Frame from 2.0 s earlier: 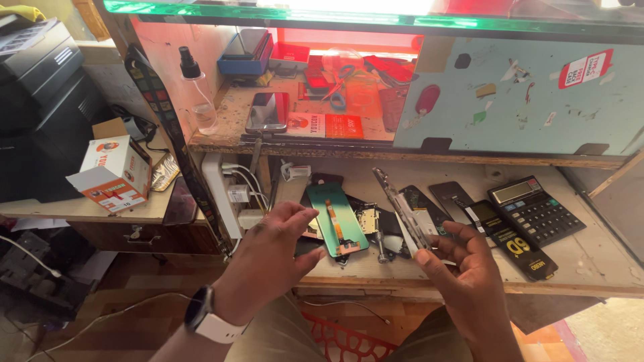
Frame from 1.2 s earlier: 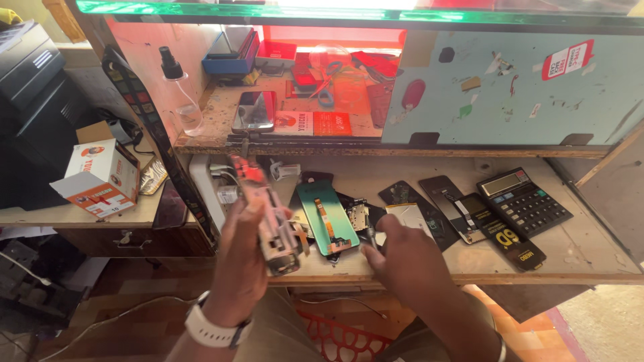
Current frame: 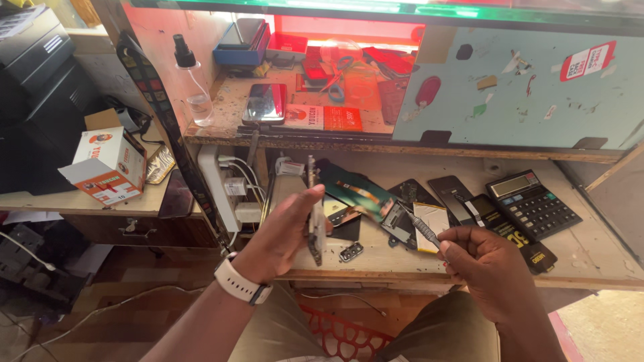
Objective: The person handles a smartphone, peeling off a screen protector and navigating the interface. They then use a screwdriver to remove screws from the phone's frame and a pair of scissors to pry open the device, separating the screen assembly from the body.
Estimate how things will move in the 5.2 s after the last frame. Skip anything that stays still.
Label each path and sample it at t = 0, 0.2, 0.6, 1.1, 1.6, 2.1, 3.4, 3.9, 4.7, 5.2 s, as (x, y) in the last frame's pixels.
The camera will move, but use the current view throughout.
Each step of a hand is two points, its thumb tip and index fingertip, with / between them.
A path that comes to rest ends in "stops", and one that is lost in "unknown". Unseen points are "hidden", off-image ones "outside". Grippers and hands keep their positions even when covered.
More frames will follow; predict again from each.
smartphone frame with black inner plate: (315, 211) (301, 201) (328, 199) (307, 227) (294, 211) (294, 222) (287, 227) (297, 237) (304, 239) (306, 238)
silver precision screwdriver: (427, 232) (430, 235) (428, 241) (424, 236) (409, 233) (385, 221) (346, 272) (362, 260) (335, 233) (313, 214)
glossy black phone screen: (338, 210) (337, 208) (353, 210) (351, 202) stops
left hand: (317, 187)/(324, 206) (303, 179)/(308, 192) (332, 178)/(336, 192) (309, 190)/(320, 207) (280, 187)/(310, 199) (285, 206)/(290, 197) (279, 219)/(249, 184) (278, 217)/(263, 202) (283, 220)/(279, 208) (284, 220)/(280, 209)
right hand: (445, 246)/(439, 242) (449, 251)/(443, 248) (448, 258)/(441, 251) (446, 242)/(427, 239) (419, 239)/(417, 234) (383, 223)/(383, 215) (335, 273)/(335, 257) (350, 267)/(353, 253) (319, 236)/(322, 228) (301, 219)/(301, 207)

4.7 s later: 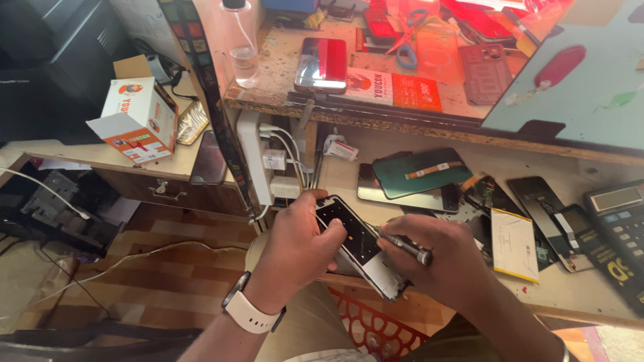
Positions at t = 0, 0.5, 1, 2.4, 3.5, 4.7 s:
silver precision screwdriver: (404, 245) (376, 217) (373, 208) (374, 205) (434, 271) (393, 226)
right hand: (383, 246)/(386, 235) (359, 220)/(359, 205) (353, 215)/(353, 200) (353, 209)/(354, 198) (419, 273)/(420, 257) (377, 232)/(370, 208)

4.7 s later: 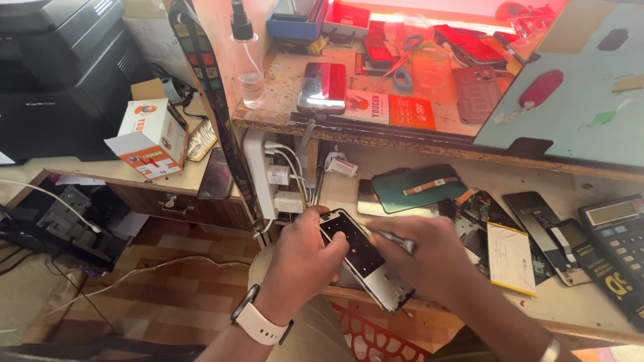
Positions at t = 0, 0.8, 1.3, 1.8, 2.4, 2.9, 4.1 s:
smartphone frame with black inner plate: (365, 258) (354, 244) (337, 261) (315, 267) (317, 275) (317, 271) (317, 268)
silver precision screwdriver: (390, 237) (496, 314) (438, 255) (426, 273) (415, 290) (408, 293) (415, 294)
left hand: (342, 234)/(332, 220) (330, 227)/(316, 194) (360, 328)/(333, 210) (357, 293)/(323, 228) (360, 294)/(324, 234) (358, 289)/(320, 232) (362, 283)/(320, 230)
right hand: (375, 243)/(369, 220) (472, 303)/(467, 278) (416, 263)/(418, 244) (407, 273)/(405, 261) (399, 289)/(401, 273) (392, 293)/(394, 274) (397, 291)/(401, 277)

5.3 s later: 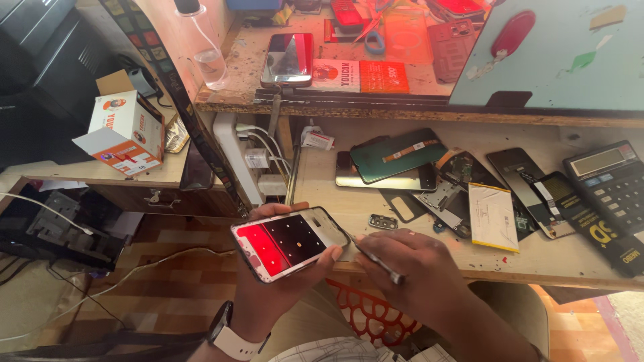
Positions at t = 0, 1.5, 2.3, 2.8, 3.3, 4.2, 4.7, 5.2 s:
smartphone frame with black inner plate: (291, 242) (293, 249) (292, 254) stops
silver precision screwdriver: (376, 261) (391, 274) (359, 240) (357, 240) (359, 241) (354, 245) (351, 245) (349, 248)
left hand: (336, 254)/(293, 210) (337, 262)/(291, 213) (336, 268)/(294, 219) (336, 268)/(297, 217) (339, 271)/(298, 219) (339, 274)/(300, 221) (339, 275)/(294, 213) (338, 275)/(294, 214)
right hand: (362, 258)/(361, 244) (375, 276)/(373, 258) (344, 246)/(339, 224) (341, 246)/(337, 221) (344, 248)/(342, 223) (338, 254)/(337, 225) (334, 250)/(332, 226) (330, 255)/(327, 229)

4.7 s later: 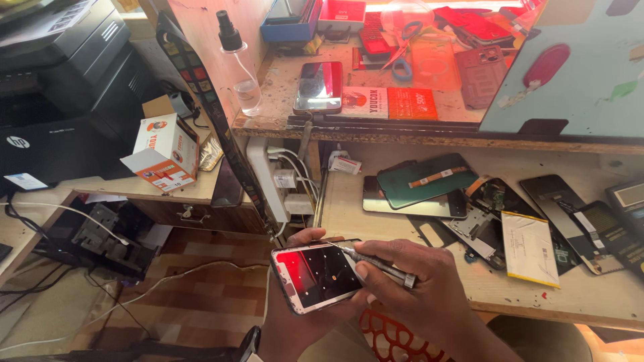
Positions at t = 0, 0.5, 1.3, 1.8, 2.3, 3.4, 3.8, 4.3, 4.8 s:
smartphone frame with black inner plate: (322, 275) (321, 275) (326, 279) (325, 274) (325, 274) (324, 270) (324, 278) (339, 274) (345, 255)
silver precision screwdriver: (380, 266) (378, 269) (385, 256) (388, 260) (388, 261) (410, 269) (425, 281) (443, 278) (463, 280)
left hand: (369, 296)/(324, 232) (367, 296)/(324, 232) (368, 302)/(328, 242) (371, 295)/(330, 238) (372, 295)/(335, 239) (368, 284)/(325, 232) (374, 290)/(321, 233) (375, 285)/(326, 236) (334, 269)/(341, 244)
right hand: (363, 270)/(361, 246) (359, 275)/(356, 249) (372, 258)/(372, 235) (372, 263)/(371, 241) (372, 265)/(370, 242) (392, 265)/(396, 249) (409, 280)/(414, 262) (425, 281)/(428, 265) (444, 282)/(450, 269)

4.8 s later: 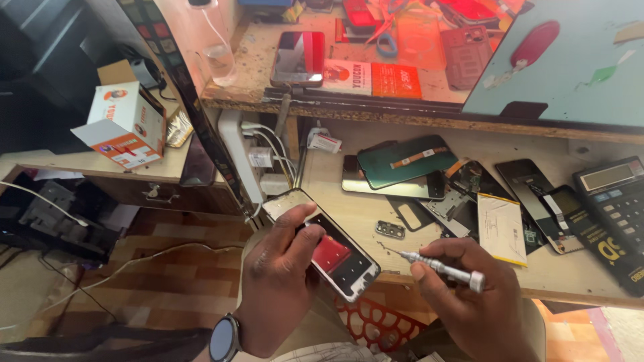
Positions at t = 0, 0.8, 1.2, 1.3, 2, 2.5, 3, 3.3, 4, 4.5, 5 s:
silver precision screwdriver: (440, 267) (418, 288) (406, 282) (398, 274) (342, 217) (332, 199) (354, 211) (414, 279) (353, 205) (404, 269) (393, 269)
right hand: (421, 270)/(427, 257) (402, 290)/(406, 272) (391, 284)/(392, 265) (380, 275)/(380, 256) (330, 222)/(330, 204) (310, 205)/(310, 192) (333, 216)/(339, 200) (397, 285)/(396, 265) (338, 209)/(340, 192) (388, 272)/(388, 252) (374, 269)/(378, 250)

